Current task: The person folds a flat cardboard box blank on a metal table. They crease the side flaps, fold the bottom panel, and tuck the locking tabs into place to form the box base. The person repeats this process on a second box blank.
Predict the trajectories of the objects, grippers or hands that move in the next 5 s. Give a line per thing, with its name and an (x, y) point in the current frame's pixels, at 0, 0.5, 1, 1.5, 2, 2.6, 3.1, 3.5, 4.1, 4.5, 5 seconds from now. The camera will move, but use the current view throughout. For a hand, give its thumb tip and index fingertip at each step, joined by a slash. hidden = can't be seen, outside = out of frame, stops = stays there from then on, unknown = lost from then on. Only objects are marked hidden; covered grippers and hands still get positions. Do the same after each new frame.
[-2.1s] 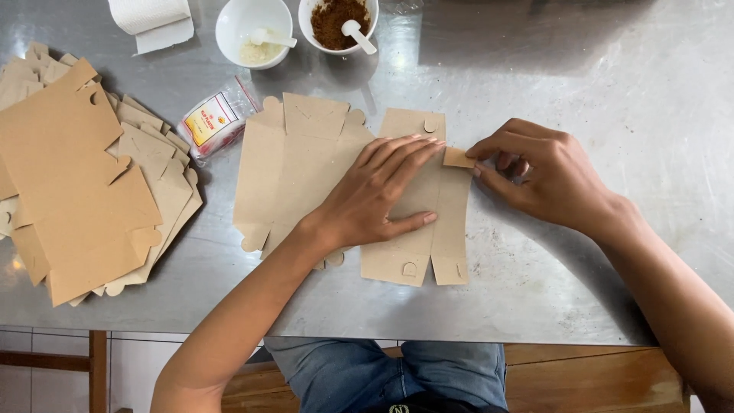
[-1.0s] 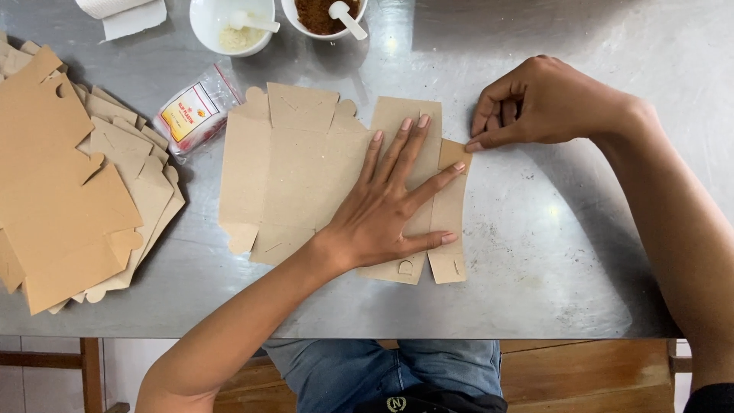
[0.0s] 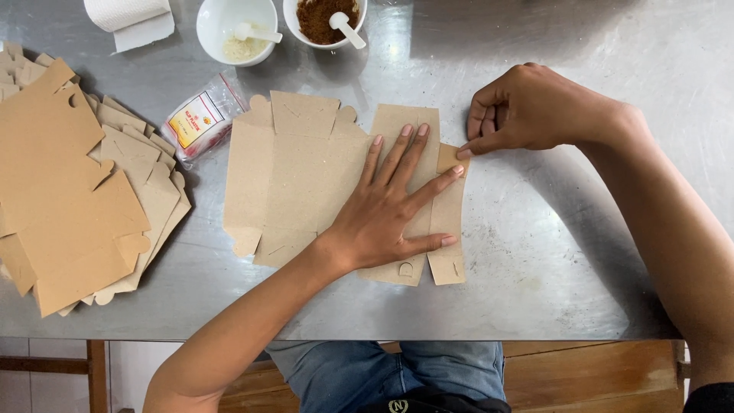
left hand: (454, 240)/(462, 167) (455, 241)/(463, 168) (454, 240)/(462, 167) (454, 241)/(462, 168) (454, 242)/(463, 167) (454, 242)/(463, 168) (437, 307)/(459, 166) (447, 280)/(460, 167) (442, 237)/(459, 168) stops
right hand: (464, 158)/(481, 148) (474, 158)/(479, 146) (445, 149)/(488, 143) (454, 154)/(483, 146) (472, 156)/(479, 149) (447, 148)/(486, 141) (447, 148)/(489, 142) (472, 158)/(478, 148) (443, 145)/(488, 142) (461, 240)/(436, 111) (436, 259)/(418, 121)

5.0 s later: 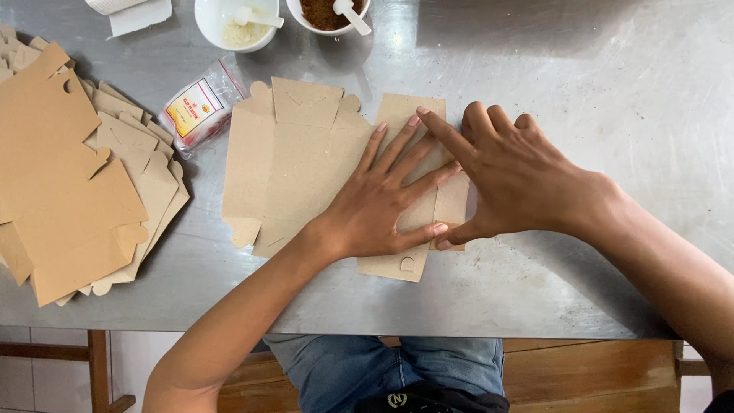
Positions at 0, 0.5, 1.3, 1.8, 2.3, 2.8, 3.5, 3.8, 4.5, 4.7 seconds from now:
right hand: (440, 253)/(424, 111) (430, 249)/(424, 115) (445, 261)/(426, 114) (432, 254)/(425, 113) (461, 259)/(428, 116) (439, 261)/(423, 111) (458, 261)/(425, 117) (438, 258)/(425, 113) (449, 259)/(426, 114) (460, 254)/(428, 115)

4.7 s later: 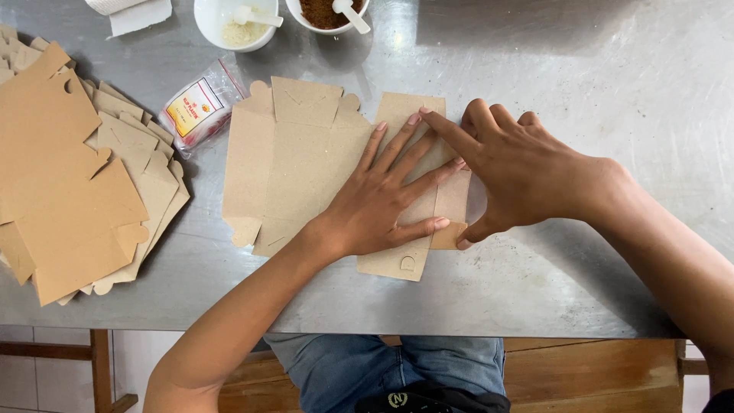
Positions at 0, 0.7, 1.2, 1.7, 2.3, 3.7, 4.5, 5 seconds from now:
left hand: (449, 225)/(464, 162) (446, 223)/(462, 163) (448, 225)/(466, 160) (448, 221)/(466, 158) (448, 221)/(466, 158) (451, 270)/(448, 256) (448, 271)/(462, 268) (403, 168)/(401, 144)
right hand: (459, 253)/(427, 114) (431, 240)/(421, 102) (459, 233)/(427, 92) (485, 145)/(446, 84) (456, 142)/(449, 74) (466, 116)/(479, 134) (481, 139)/(456, 122) (459, 123)/(446, 90)

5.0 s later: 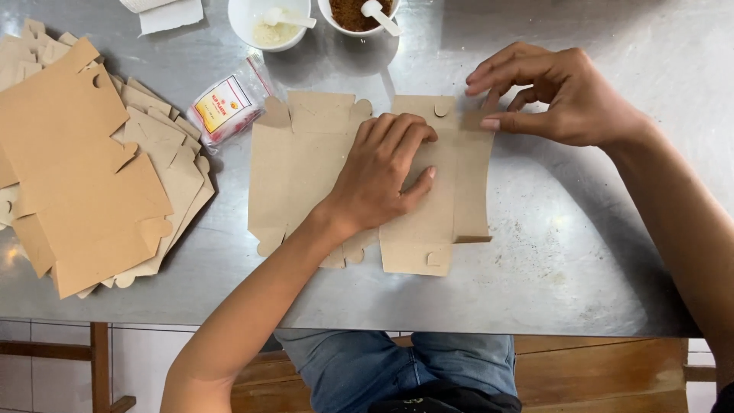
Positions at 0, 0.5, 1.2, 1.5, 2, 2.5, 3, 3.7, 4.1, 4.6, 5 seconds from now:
flat brown cardboard box blank: (372, 181) (370, 182) (360, 181) stops
left hand: (429, 169)/(428, 145) (440, 195)/(441, 143) (452, 266)/(447, 121) (457, 274)/(442, 114) (453, 235)/(445, 111) (443, 228)/(439, 122) (442, 228)/(435, 113) (434, 223)/(432, 126) (435, 220)/(429, 115) stops
right hand: (486, 125)/(474, 93) (486, 137)/(490, 117) (457, 149)/(439, 111) (445, 153)/(432, 110) (444, 156)/(435, 102) (451, 139)/(453, 126) (449, 235)/(411, 115) (425, 234)/(411, 116) (411, 233)/(409, 115) (424, 231)/(409, 116) (441, 246)/(411, 117)

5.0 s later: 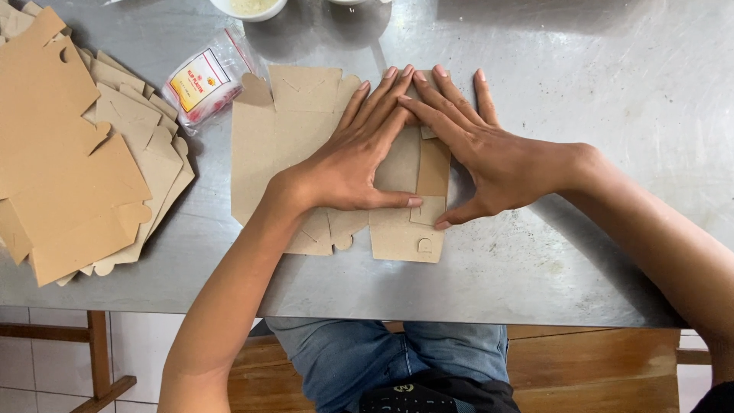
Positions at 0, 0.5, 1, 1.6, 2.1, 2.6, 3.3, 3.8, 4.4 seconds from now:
left hand: (427, 209)/(425, 97) (427, 207)/(424, 99) (427, 209)/(425, 106) (425, 206)/(426, 102) (426, 206)/(424, 114) stops
right hand: (432, 233)/(401, 94) (408, 217)/(398, 93) (417, 223)/(402, 91) (425, 218)/(404, 87) (404, 219)/(403, 87) (429, 228)/(408, 81) (415, 219)/(412, 79) (407, 218)/(411, 82) (431, 228)/(406, 89)

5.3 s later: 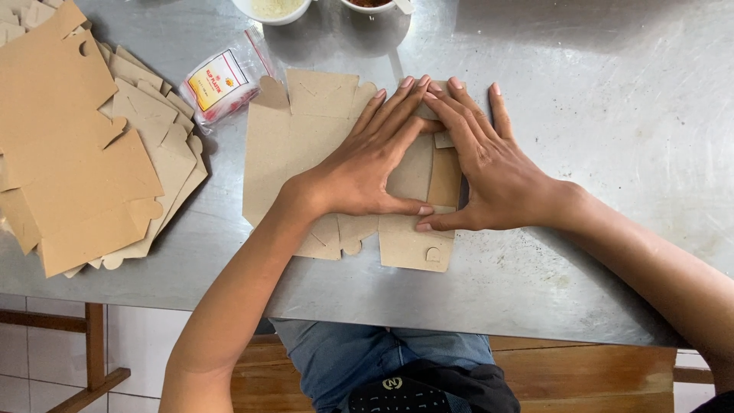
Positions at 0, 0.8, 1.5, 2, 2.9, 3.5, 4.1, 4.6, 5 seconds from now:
left hand: (437, 215)/(439, 132) (435, 218)/(438, 120) (435, 214)/(453, 121) (447, 227)/(464, 161) (454, 195)/(458, 191) stops
right hand: (417, 229)/(427, 93) (440, 239)/(426, 93) (439, 236)/(423, 95) (472, 141)/(466, 140) (476, 177)/(475, 163) (450, 168)/(485, 153) (466, 177)/(483, 159) (464, 175)/(481, 157) (447, 164)/(476, 152)

